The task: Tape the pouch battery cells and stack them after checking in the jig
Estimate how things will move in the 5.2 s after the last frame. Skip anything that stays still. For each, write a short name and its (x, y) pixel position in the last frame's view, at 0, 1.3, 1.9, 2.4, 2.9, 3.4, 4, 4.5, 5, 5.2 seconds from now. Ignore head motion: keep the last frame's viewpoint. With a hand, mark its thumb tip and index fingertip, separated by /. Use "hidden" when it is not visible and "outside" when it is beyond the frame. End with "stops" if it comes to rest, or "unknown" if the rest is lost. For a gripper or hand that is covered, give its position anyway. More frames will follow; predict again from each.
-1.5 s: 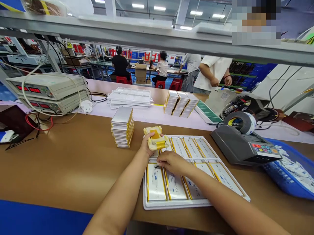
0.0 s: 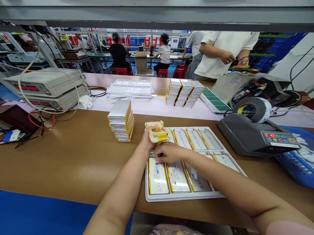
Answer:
cream jig with yellow tape: (157, 133) (159, 132) (168, 139) (168, 138) (167, 137) (167, 137) stops
thin black pick tool: (160, 155) (178, 159) (173, 169) (199, 154) (200, 156) (217, 148) (215, 152) (231, 150) (231, 153) (230, 147)
left hand: (157, 128)/(161, 127) (159, 127)/(163, 127) (168, 131)/(175, 133) (169, 131)/(175, 132) (169, 130)/(174, 131) (170, 130)/(174, 131) (171, 129)/(174, 130) (170, 130)/(174, 131) (169, 130)/(173, 130) (169, 129)/(172, 129)
right hand: (158, 163)/(160, 161) (174, 167)/(178, 164) (173, 172)/(177, 169) (195, 161)/(198, 159) (196, 164)/(197, 162) (212, 158)/(214, 155) (213, 162)/(214, 159) (229, 158)/(233, 156) (229, 161)/(231, 158) (227, 157)/(230, 154)

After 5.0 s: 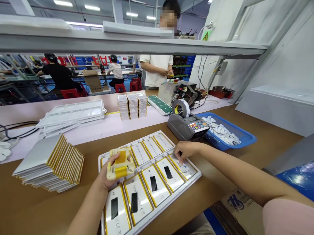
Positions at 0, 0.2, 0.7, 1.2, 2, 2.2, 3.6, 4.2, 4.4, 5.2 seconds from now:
cream jig with yellow tape: (121, 164) (120, 163) (119, 163) (118, 163) (122, 162) (120, 164) (114, 168) (112, 170) (111, 170) (111, 175)
thin black pick tool: (179, 154) (177, 150) (178, 153) (235, 120) (183, 153) (181, 151) (167, 142) hidden hidden (159, 149)
silver pouch cell with black tape strip: (184, 167) (184, 167) (184, 167) (184, 167) (182, 165) (180, 166) (112, 162) (109, 164) (110, 165) hidden
plain silver pouch cell: (163, 142) (163, 142) (163, 142) (163, 142) (163, 142) (163, 142) (163, 142) (147, 142) (140, 142) (110, 168)
left hand: (121, 156)/(126, 154) (121, 156)/(126, 153) (121, 155)/(124, 153) (121, 155)/(125, 153) (122, 155)/(127, 152) (120, 156)/(127, 154) (99, 155)/(118, 151) (97, 156)/(115, 152) (98, 157)/(118, 153) (110, 166)/(120, 156)
right hand: (179, 163)/(181, 158) (177, 160)/(179, 156) (181, 166)/(180, 159) (225, 119)/(236, 121) (183, 155)/(187, 158) (180, 157)/(183, 161) (166, 137)/(168, 139) unknown

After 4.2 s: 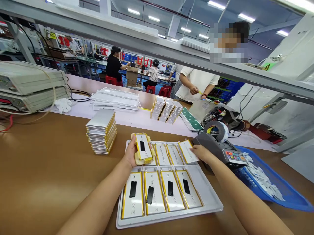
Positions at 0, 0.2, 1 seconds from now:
plain silver pouch cell: (178, 143) (174, 140) (146, 150)
left hand: (136, 135)/(149, 139) (137, 137)/(152, 141) (146, 148)/(153, 145)

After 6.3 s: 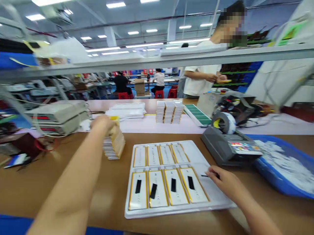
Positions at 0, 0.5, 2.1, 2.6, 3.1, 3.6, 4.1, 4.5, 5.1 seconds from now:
cream jig with yellow tape: hidden hidden (143, 152) (142, 154) (141, 154) (141, 152) (140, 152) (138, 155) (138, 151)
thin black pick tool: (207, 176) (199, 170) hidden hidden hidden (183, 177) hidden hidden hidden
silver pouch cell with black tape strip: (193, 185) (193, 185) (143, 146) (143, 149) hidden hidden hidden hidden hidden
plain silver pouch cell: (180, 153) (180, 153) (180, 153) (176, 151) (142, 148) (142, 147) (141, 147) (139, 150) (139, 146)
silver pouch cell with black tape strip: (175, 187) (175, 187) (175, 187) (175, 187) (175, 187) (175, 187) (174, 184) (183, 167) (186, 164)
right hand: (206, 171)/(206, 173) (203, 170)/(203, 172) (182, 145)/(183, 145) (178, 149)/(178, 150) (146, 144)/(149, 146) (185, 173)/(185, 175) (174, 176)/(177, 179) (184, 163)/(187, 168) (189, 161)/(189, 165)

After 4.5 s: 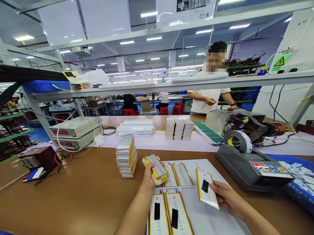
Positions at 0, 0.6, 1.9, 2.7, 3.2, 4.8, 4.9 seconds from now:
cream jig with yellow tape: (156, 172) (156, 168) (154, 166) (155, 169) (156, 168) (153, 166) (155, 163)
plain silver pouch cell: (156, 166) (157, 162) (156, 162) (156, 164) (156, 163) (153, 161) (154, 158)
silver pouch cell with black tape strip: (207, 189) (210, 186) (217, 198) (219, 203) (219, 202) (196, 170) (197, 166)
left hand: (156, 164)/(158, 160) (157, 163)/(159, 155) (157, 161)/(158, 155) (156, 163)/(158, 157) (157, 163)/(159, 157) (156, 161)/(154, 155) (156, 160)/(154, 154)
right hand: (208, 184)/(212, 190) (215, 181)/(213, 187) (218, 189)/(219, 192) (218, 192)/(221, 197) (219, 191)/(220, 196) (198, 162)/(197, 165) (198, 162)/(196, 164)

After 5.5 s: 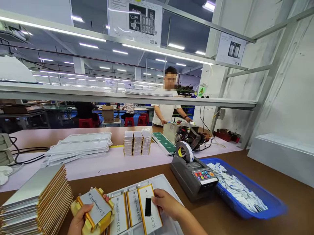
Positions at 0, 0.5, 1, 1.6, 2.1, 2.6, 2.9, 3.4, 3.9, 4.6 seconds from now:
cream jig with yellow tape: (94, 213) (94, 216) (93, 216) (94, 212) (94, 212) (94, 213) (94, 214) (95, 216) (113, 173) (120, 172)
plain silver pouch cell: (95, 206) (97, 207) (96, 207) (97, 207) (97, 207) (97, 207) (97, 206) (98, 207) (115, 170) hidden
silver pouch cell with black tape strip: (150, 209) (172, 145) (159, 160) (148, 208) (148, 208) (148, 212) (149, 214) (153, 219) (155, 224) (153, 218)
right hand: (150, 197)/(151, 200) (180, 143)/(177, 142) (162, 154)/(161, 153) (149, 201)/(150, 203) (151, 204)/(150, 206) (150, 206)/(149, 206) (150, 206)/(149, 207) (154, 211)/(152, 211) (155, 212)/(152, 215) (156, 209)/(153, 212)

